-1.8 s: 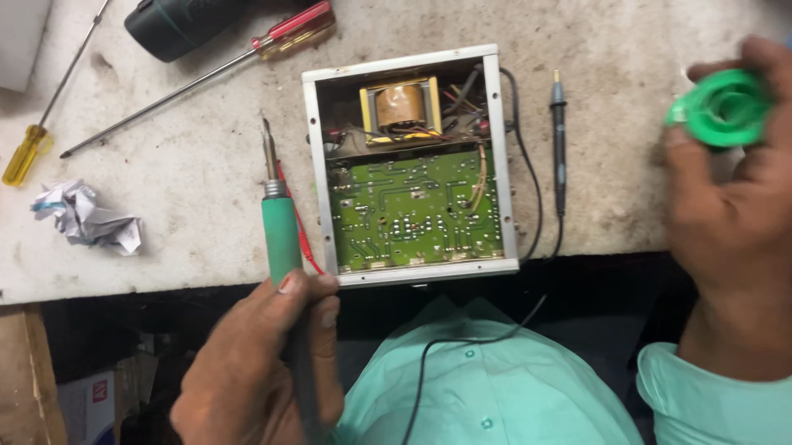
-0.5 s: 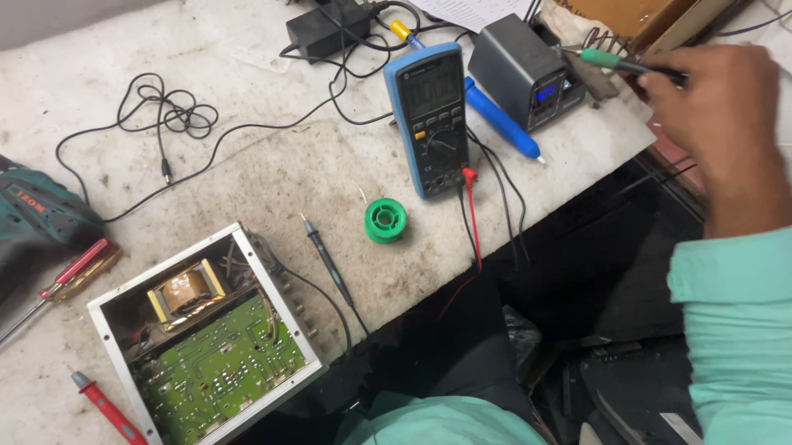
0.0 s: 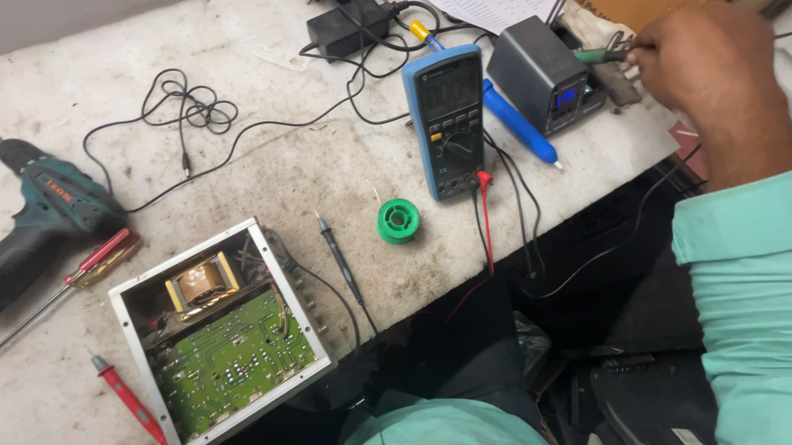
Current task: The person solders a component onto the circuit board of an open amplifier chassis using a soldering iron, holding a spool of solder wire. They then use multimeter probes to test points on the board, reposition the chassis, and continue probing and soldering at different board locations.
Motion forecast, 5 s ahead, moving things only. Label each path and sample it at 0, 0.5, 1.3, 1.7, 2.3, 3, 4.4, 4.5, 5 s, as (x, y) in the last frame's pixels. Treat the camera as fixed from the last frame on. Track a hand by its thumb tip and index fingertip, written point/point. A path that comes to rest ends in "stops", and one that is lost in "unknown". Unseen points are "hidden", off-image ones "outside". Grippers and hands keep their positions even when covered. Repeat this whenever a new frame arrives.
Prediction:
red multimeter probe: (127, 398) (127, 398) outside outside (137, 440) outside outside outside outside
black multimeter probe: (339, 258) (339, 258) (404, 236) (302, 303) (303, 286) (304, 280) (293, 292) (289, 300) (294, 301)
left hand: (238, 417)/(227, 406) outside outside outside (55, 444)/(28, 432) (47, 431)/(29, 423) (49, 421)/(39, 413) (54, 424)/(45, 414) (64, 442)/(53, 435)

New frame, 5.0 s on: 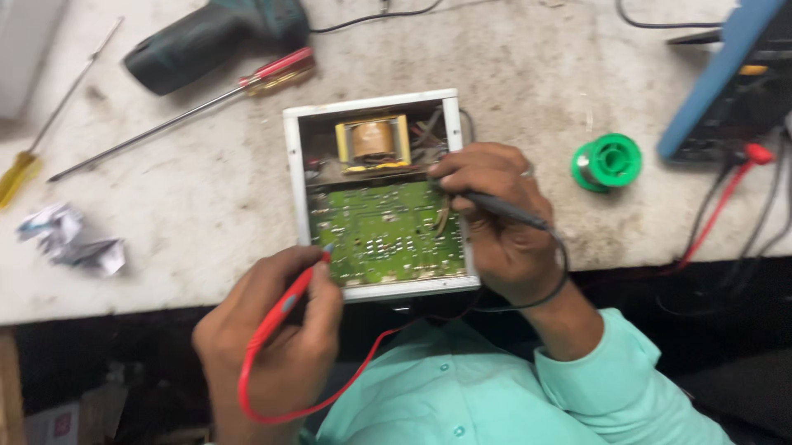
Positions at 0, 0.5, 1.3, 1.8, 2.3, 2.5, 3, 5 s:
red multimeter probe: (287, 303) (277, 337) (271, 328) (291, 348) (306, 330) (307, 327) (301, 315) (347, 312)
black multimeter probe: (493, 204) (485, 217) (480, 221) (489, 219) (497, 216) (497, 215) (499, 216) hidden
left hand: (319, 269)/(309, 255) (308, 303)/(302, 290) (302, 300)/(297, 287) (324, 304)/(319, 295) (343, 301)/(338, 291) (342, 300)/(341, 289) (337, 293)/(339, 279) (386, 306)/(388, 299)
right hand: (450, 194)/(453, 180) (440, 210)/(444, 198) (433, 216)/(437, 201) (445, 214)/(446, 200) (453, 213)/(454, 199) stops

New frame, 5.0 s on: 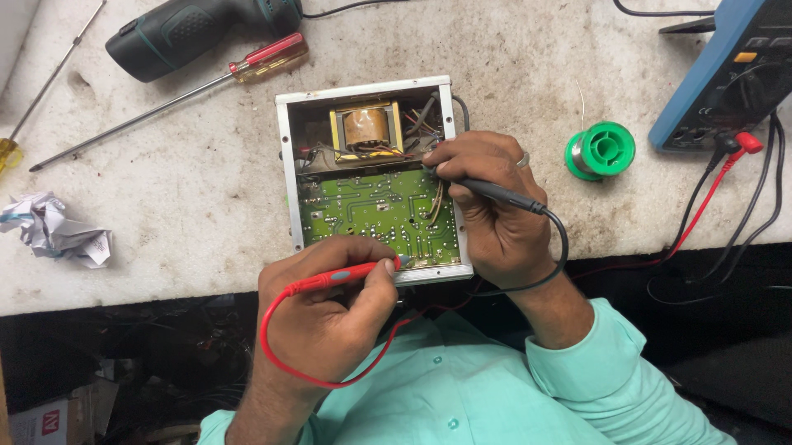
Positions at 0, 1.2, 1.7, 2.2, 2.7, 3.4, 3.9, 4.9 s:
red multimeter probe: (345, 274) (347, 278) (350, 274) (354, 271) (344, 280) (362, 278) (362, 282) (362, 271)
left hand: (385, 268)/(387, 262) (391, 263)/(390, 250) (390, 263)/(392, 250) (395, 266)/(393, 256) (389, 271)/(388, 260) (402, 268)/(403, 251) (401, 268)/(400, 252) (401, 255)/(399, 238)

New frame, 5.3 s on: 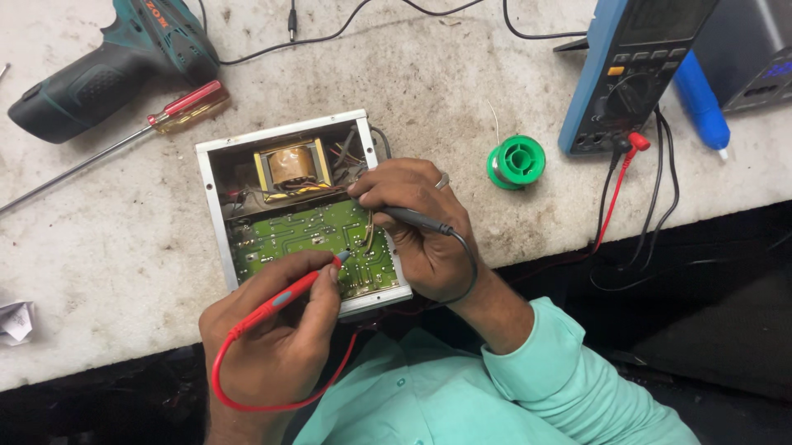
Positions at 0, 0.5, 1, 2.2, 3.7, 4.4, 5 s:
red multimeter probe: (286, 295) (288, 294) (283, 295) (271, 281) (287, 276) (291, 279) (297, 276)
left hand: (329, 274)/(326, 257) (329, 276)/(326, 258) (326, 277)/(323, 259) (292, 259)/(283, 232) (310, 258)/(300, 229) stops

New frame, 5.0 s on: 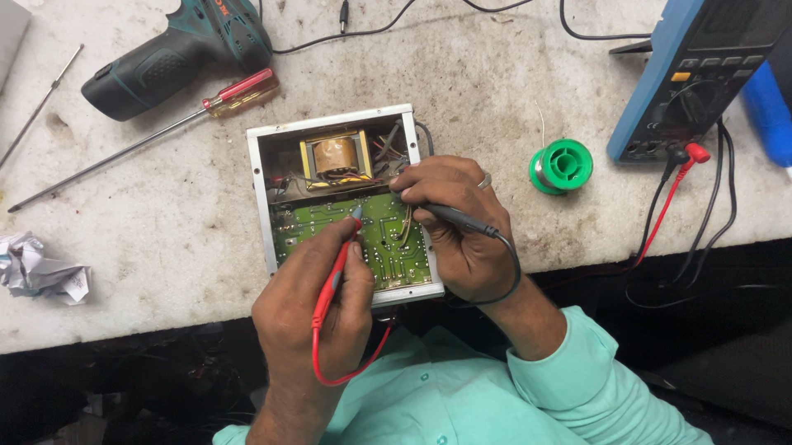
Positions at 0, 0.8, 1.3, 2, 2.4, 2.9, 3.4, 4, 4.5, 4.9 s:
red multimeter probe: (337, 271) (324, 276) (323, 271) (271, 309) (275, 303) (265, 309) (313, 334) (131, 280) (133, 223) (99, 226)
black multimeter probe: (448, 214) (445, 213) (443, 211) (448, 224) (444, 224) (445, 219) (491, 220) (441, 250) (305, 223) (284, 229)
open metal amplifier chassis: (344, 209) (344, 209) (344, 209) (344, 209) (344, 209) (344, 209) (344, 209) (338, 236) (286, 224) (272, 227)
left hand: (355, 250)/(347, 221) (345, 253)/(338, 226) (346, 250)/(339, 221) (305, 274)/(295, 254) (306, 272)/(292, 254) (320, 301)/(300, 260) (341, 331)/(348, 312) (181, 263)/(162, 249) (141, 233)/(141, 220) (129, 230)/(98, 210)
right hand: (411, 210)/(408, 194) (407, 209)/(408, 195) (407, 207)/(404, 193) (407, 219)/(405, 208) (402, 218)/(400, 207) (404, 214)/(401, 203) (454, 221)/(448, 204) (417, 241)/(426, 186) (288, 237)/(284, 201) (269, 236)/(258, 200)

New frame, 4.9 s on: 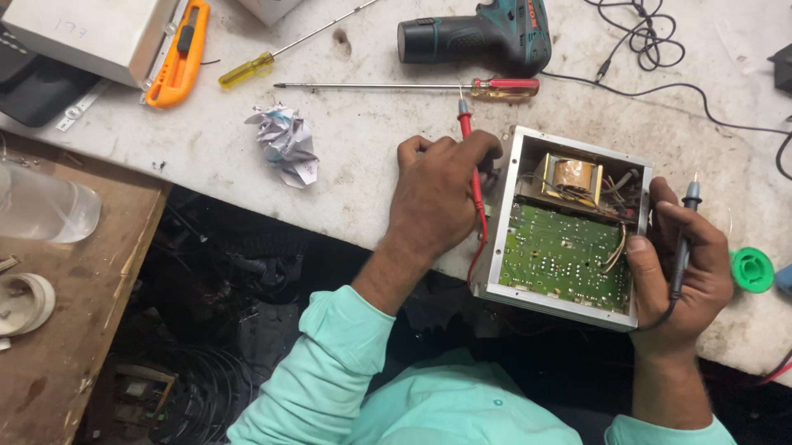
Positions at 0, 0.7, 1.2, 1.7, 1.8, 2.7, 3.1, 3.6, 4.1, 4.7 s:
red multimeter probe: (473, 161) (473, 145) (479, 138) (477, 135) (477, 137) (474, 133) (471, 130) (454, 127) (570, 263) (725, 392)
black multimeter probe: (683, 241) (679, 229) (678, 221) (678, 218) (678, 218) (671, 212) (670, 212) (684, 220) outside hidden
open metal amplifier chassis: (566, 226) (565, 221) (566, 218) (567, 215) (566, 216) (564, 214) (564, 215) (564, 215) (578, 242) (578, 242)
small dark metal-tipped component: hidden hidden hidden hidden hidden hidden hidden (481, 142) (652, 269) (778, 391)
left hand: (488, 174)/(497, 150) (482, 160)/(498, 134) (491, 151)/(501, 119) (497, 145)/(498, 119) (495, 147)/(498, 121) (484, 147)/(494, 123) (480, 148)/(490, 119) (472, 142)/(482, 116) (620, 269)/(613, 247) (781, 408)/(780, 393)
right hand: (638, 238)/(670, 208) (636, 226)/(666, 196) (637, 220)/(664, 192) (637, 218)/(664, 190) (637, 216)/(662, 190) (631, 214)/(655, 187) (630, 212)/(654, 185) (656, 222)/(689, 190) (775, 343)/outside (780, 415)/(769, 373)

